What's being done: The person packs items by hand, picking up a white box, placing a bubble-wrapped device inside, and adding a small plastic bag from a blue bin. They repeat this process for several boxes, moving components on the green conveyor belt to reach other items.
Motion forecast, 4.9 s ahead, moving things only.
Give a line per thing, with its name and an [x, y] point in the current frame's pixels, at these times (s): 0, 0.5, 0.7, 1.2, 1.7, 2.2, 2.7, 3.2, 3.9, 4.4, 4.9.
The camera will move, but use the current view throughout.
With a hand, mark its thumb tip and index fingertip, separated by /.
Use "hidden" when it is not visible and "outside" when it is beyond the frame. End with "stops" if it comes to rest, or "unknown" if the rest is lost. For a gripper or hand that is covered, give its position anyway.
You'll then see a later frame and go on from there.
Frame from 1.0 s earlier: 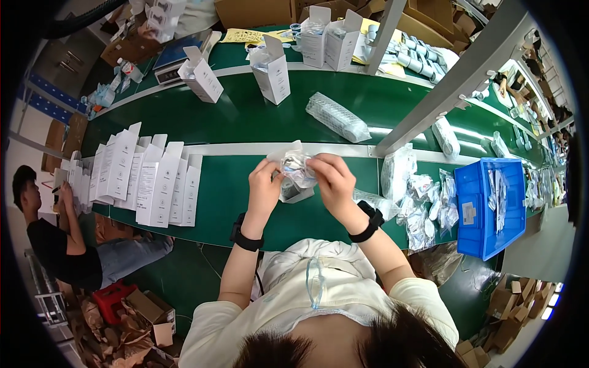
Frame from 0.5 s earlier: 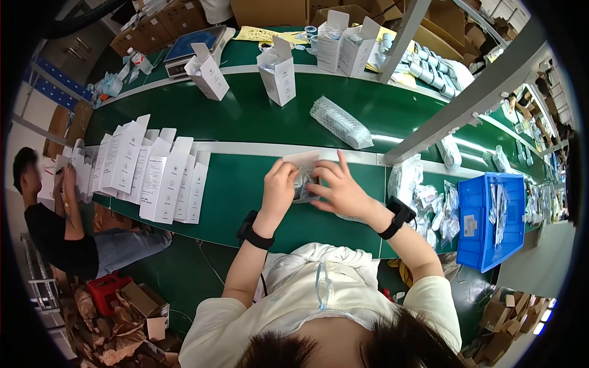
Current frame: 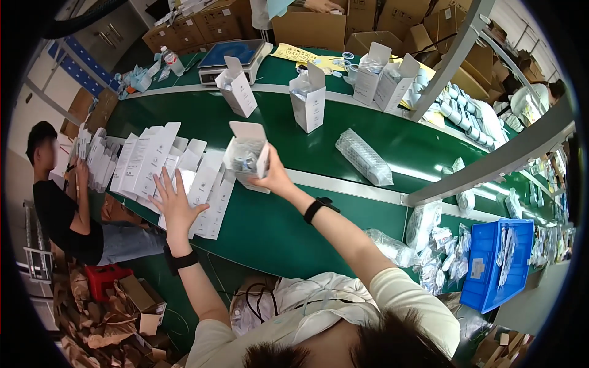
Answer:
white product box: [182, 184] [282, 249] [316, 215] [337, 219] [356, 204] [332, 208] [329, 206] [325, 203] [268, 166] [276, 167] [276, 167]
white product box: hidden hidden hidden hidden hidden hidden hidden hidden [137, 160] [315, 220] [323, 239]
bubble-wrapped device: [364, 157] [353, 155] [355, 164] [402, 197] [371, 199] [328, 212] [328, 208] hidden hidden hidden hidden
bubble-wrapped device: [463, 189] [463, 189] [463, 189] [463, 189] [463, 189] [463, 189] [463, 189] [463, 189] [463, 189] [417, 172] [402, 188]
small plastic accessory bag: hidden hidden hidden hidden hidden [434, 225] [391, 219] [327, 207] [269, 168] [275, 165] [275, 165]
left hand: [200, 203]/[174, 169] [258, 290]/[248, 237] [317, 239]/[304, 206] [338, 219]/[332, 188] [357, 230]/[345, 214] [329, 223]/[323, 205] [321, 211]/[315, 207] [321, 211]/[315, 208] [146, 187]/[131, 160] [293, 266]/[279, 216] [334, 239]/[334, 205]
right hand: [249, 181]/[263, 141] [343, 157]/[353, 129] [352, 168]/[356, 141] [422, 181]/[419, 170] [374, 206]/[387, 192] [434, 213]/[441, 205] [409, 218]/[416, 218] [338, 238]/[331, 219] [276, 192]/[292, 150] [407, 159]/[415, 151] [412, 168]/[418, 160]

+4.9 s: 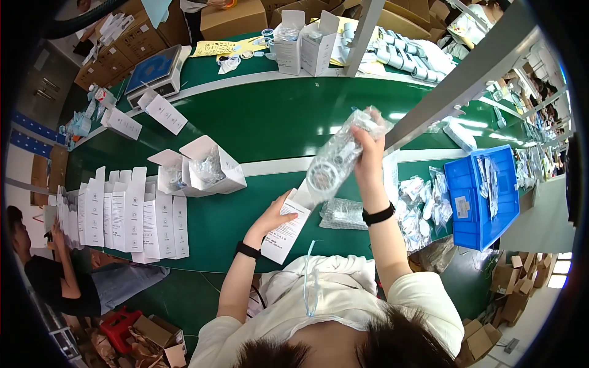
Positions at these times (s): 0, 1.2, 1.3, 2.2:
white product box: [288, 224] [286, 200] [285, 200] [285, 194]
bubble-wrapped device: [342, 155] [310, 207] [305, 206] hidden
small plastic accessory bag: hidden [411, 197] [411, 197] [301, 195]
left hand: [298, 221]/[289, 186] [288, 218]/[273, 198] [287, 217]/[283, 207] [276, 196]/[272, 196]
right hand: [355, 129]/[360, 117] [412, 191]/[408, 184] [412, 189]/[410, 183] [322, 194]/[312, 182]

